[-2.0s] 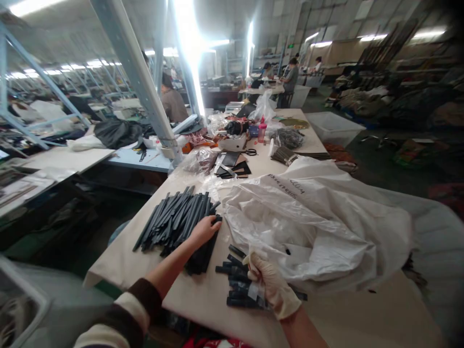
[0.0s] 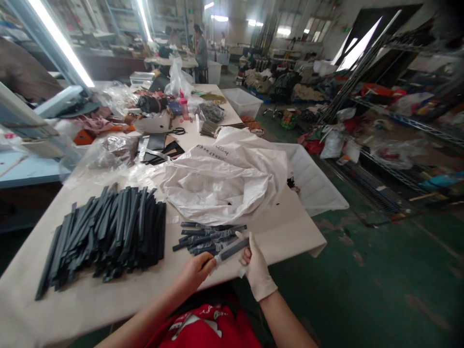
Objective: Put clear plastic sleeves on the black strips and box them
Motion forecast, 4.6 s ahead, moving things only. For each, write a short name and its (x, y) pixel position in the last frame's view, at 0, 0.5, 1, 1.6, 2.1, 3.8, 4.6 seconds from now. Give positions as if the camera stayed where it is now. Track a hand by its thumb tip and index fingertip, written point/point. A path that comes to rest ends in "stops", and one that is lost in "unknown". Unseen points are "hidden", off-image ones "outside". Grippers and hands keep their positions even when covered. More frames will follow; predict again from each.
black strip: (228, 252) (225, 226) hidden hidden hidden hidden hidden
black strip: hidden hidden hidden (151, 192) (169, 201) (225, 242) hidden
clear plastic sleeves: (243, 265) (247, 248) (241, 218) (237, 213) (222, 203) (246, 253) hidden
left hand: (219, 260)/(216, 271) (222, 223)/(220, 225) (229, 213)/(228, 224) (167, 199)/(164, 197) (163, 210)/(165, 208) (220, 246)/(218, 253) (166, 214)/(165, 213)
right hand: (241, 240)/(233, 247) (249, 228)/(244, 227) (240, 214)/(239, 217) (237, 207)/(236, 212) (225, 193)/(225, 206) (252, 238)/(245, 240) unknown

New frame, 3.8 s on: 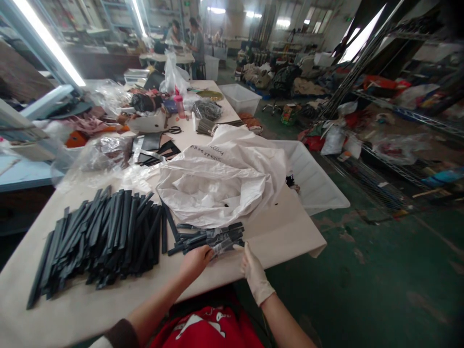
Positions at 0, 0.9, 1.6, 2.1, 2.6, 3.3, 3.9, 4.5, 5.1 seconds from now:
black strip: hidden hidden (175, 237) (162, 260) (184, 264) (196, 238) (190, 239) (198, 242) (215, 253)
black strip: hidden (158, 210) (171, 235) (152, 256) (178, 255) (187, 233) (182, 233) (169, 244) (195, 250)
clear plastic sleeves: (241, 261) hidden (200, 231) (198, 239) (214, 234) (218, 215) (215, 214) (209, 237) (216, 254)
left hand: (215, 253)/(212, 260) (159, 219)/(158, 218) (169, 248)/(171, 250) (145, 277)/(144, 278) (168, 275)/(163, 279) (183, 245)/(179, 251) (174, 250)/(171, 255) (172, 256)/(176, 257) (199, 262)/(196, 268)

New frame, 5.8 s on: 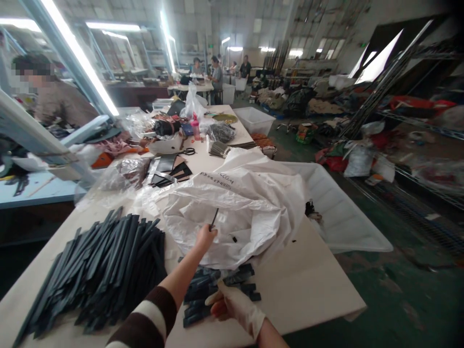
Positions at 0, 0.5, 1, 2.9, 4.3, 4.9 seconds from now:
black strip: (212, 223) (160, 229) (151, 250) (240, 295) hidden hidden
black strip: hidden hidden hidden hidden (156, 276) (142, 327)
clear plastic sleeves: hidden (172, 294) outside (237, 300) (217, 283) (190, 273)
left hand: (217, 231)/(215, 229) (177, 261)/(179, 256) (161, 272)/(169, 271) (221, 307)/(216, 323) (154, 281)/(162, 276) outside
right hand: (221, 277)/(211, 305) (169, 317)/(175, 320) (147, 332)/(150, 339) (238, 289)/(236, 312) (217, 273)/(218, 291) (188, 266)/(192, 274)

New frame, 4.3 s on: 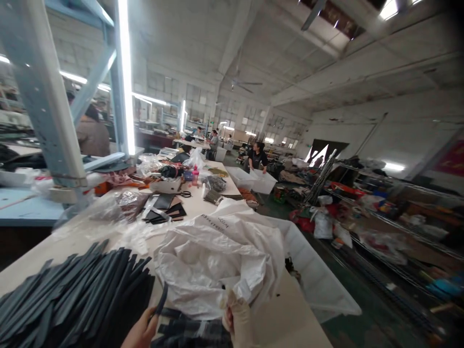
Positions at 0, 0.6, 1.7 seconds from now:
black strip: (160, 304) (178, 321) (186, 326)
clear plastic sleeves: (228, 299) (214, 280) (221, 291)
left hand: (159, 308)/(163, 307) outside outside
right hand: (230, 287)/(226, 309) (214, 273)/(213, 284) (220, 284)/(218, 295)

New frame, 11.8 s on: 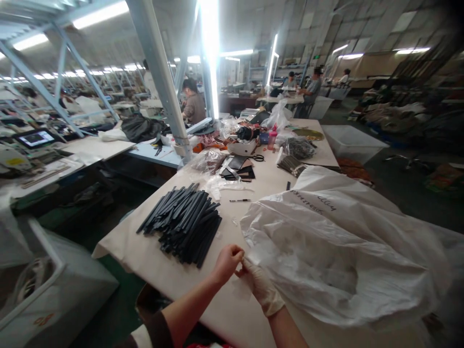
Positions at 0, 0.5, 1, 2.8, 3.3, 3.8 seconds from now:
black strip: hidden (200, 206) (215, 220) (224, 266) stops
black strip: hidden hidden hidden hidden (218, 227) (222, 244)
clear plastic sleeves: (241, 261) (233, 236) (250, 241) (240, 251) (238, 250) (240, 266)
left hand: (243, 252)/(244, 257) (199, 215)/(199, 211) (208, 225)/(211, 223) (219, 252)/(220, 257) (217, 236)/(220, 236) (226, 251)/(225, 259)

